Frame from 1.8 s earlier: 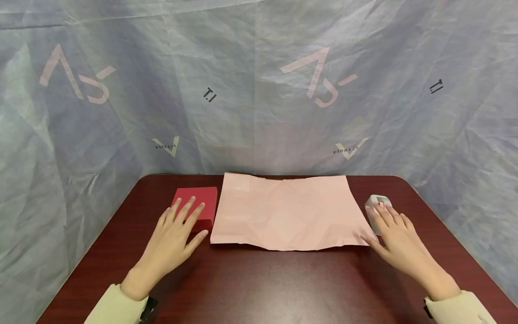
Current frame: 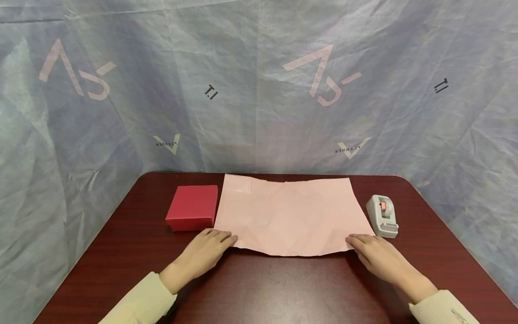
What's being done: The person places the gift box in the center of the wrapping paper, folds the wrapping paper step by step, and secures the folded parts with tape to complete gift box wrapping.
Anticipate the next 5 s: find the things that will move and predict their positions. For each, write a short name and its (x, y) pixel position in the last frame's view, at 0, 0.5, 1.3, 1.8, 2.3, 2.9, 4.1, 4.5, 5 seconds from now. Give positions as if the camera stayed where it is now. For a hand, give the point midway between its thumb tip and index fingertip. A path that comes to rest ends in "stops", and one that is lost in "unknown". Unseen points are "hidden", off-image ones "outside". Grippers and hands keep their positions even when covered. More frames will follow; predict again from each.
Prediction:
pink wrapping paper: (289, 215) (289, 224) (289, 225) (292, 239) (292, 242) (293, 242) (285, 232) (292, 230) (293, 229)
left hand: (231, 243) (231, 254) (237, 251) (234, 268) (234, 267) (215, 225) (176, 214) stops
right hand: (352, 246) (357, 256) (349, 249) (355, 265) (351, 258) (300, 221) (216, 217) (208, 209) (207, 209)

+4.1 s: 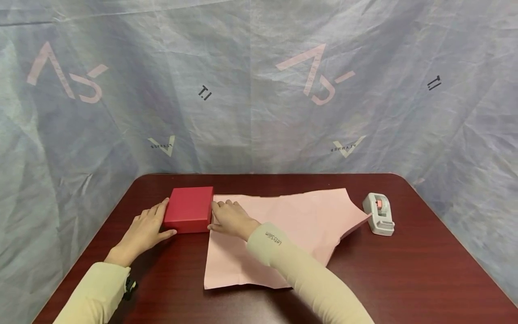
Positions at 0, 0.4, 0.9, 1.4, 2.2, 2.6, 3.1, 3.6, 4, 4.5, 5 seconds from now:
pink wrapping paper: (282, 232) (288, 230) (290, 229) (290, 229) (297, 229) stops
red gift box: (189, 209) (189, 208) (188, 208) (187, 203) (215, 188) (244, 191) (282, 198) (302, 206) (305, 212) stops
left hand: (171, 216) (173, 216) (173, 217) (172, 213) (200, 197) (230, 197) (269, 203) (289, 210) (293, 217) (290, 222) (285, 229)
right hand: (211, 218) (204, 210) (203, 211) (204, 205) (233, 191) (262, 195) (300, 203) (319, 210) (323, 217) (325, 221) (322, 223)

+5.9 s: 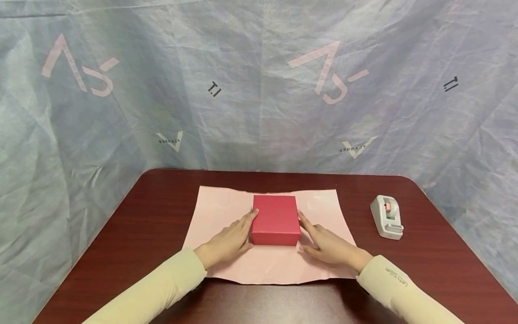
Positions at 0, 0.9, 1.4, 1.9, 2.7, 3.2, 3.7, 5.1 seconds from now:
pink wrapping paper: (271, 233) (271, 233) (271, 233) (272, 233) (267, 233) (264, 233) (263, 234) (258, 234)
right hand: (301, 230) (306, 226) (340, 218) (348, 215) (330, 218) (322, 213) (308, 213) (292, 203)

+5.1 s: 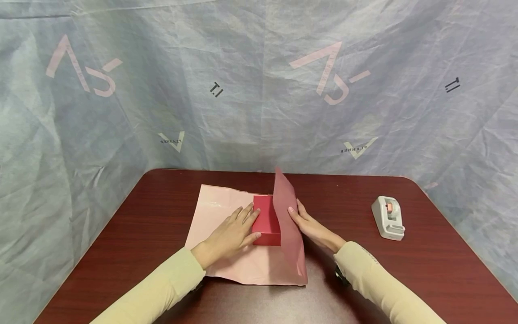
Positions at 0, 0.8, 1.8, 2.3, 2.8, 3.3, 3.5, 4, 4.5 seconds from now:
left hand: (259, 223) (260, 223) (267, 221) (268, 228) (265, 229) stops
right hand: (293, 204) (288, 193) (283, 192) (290, 187) (297, 210) (297, 225) (298, 225) (293, 203) (289, 193)

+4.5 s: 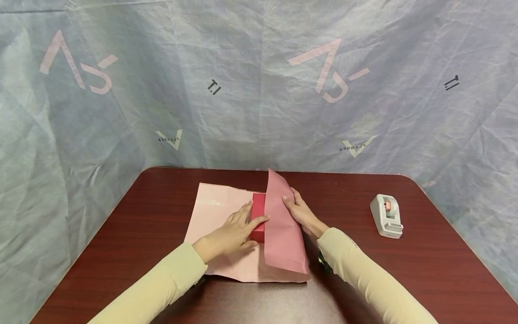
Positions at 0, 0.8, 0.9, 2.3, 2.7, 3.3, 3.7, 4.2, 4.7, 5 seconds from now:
left hand: (263, 231) (264, 210) stops
right hand: (288, 192) (288, 191) (288, 190) (294, 201) unknown

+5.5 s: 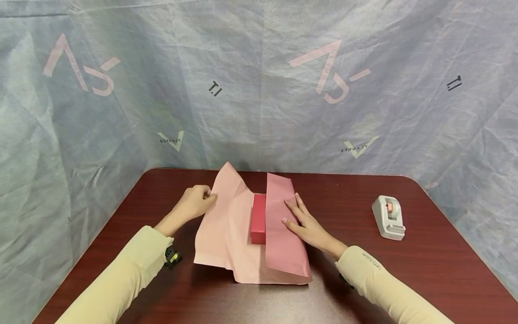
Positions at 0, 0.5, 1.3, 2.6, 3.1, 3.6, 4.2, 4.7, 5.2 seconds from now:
pink wrapping paper: (259, 232) (271, 231) stops
left hand: (211, 199) (239, 191) (274, 193) (278, 209) (254, 203) (257, 202) (258, 199) (256, 194) (257, 184)

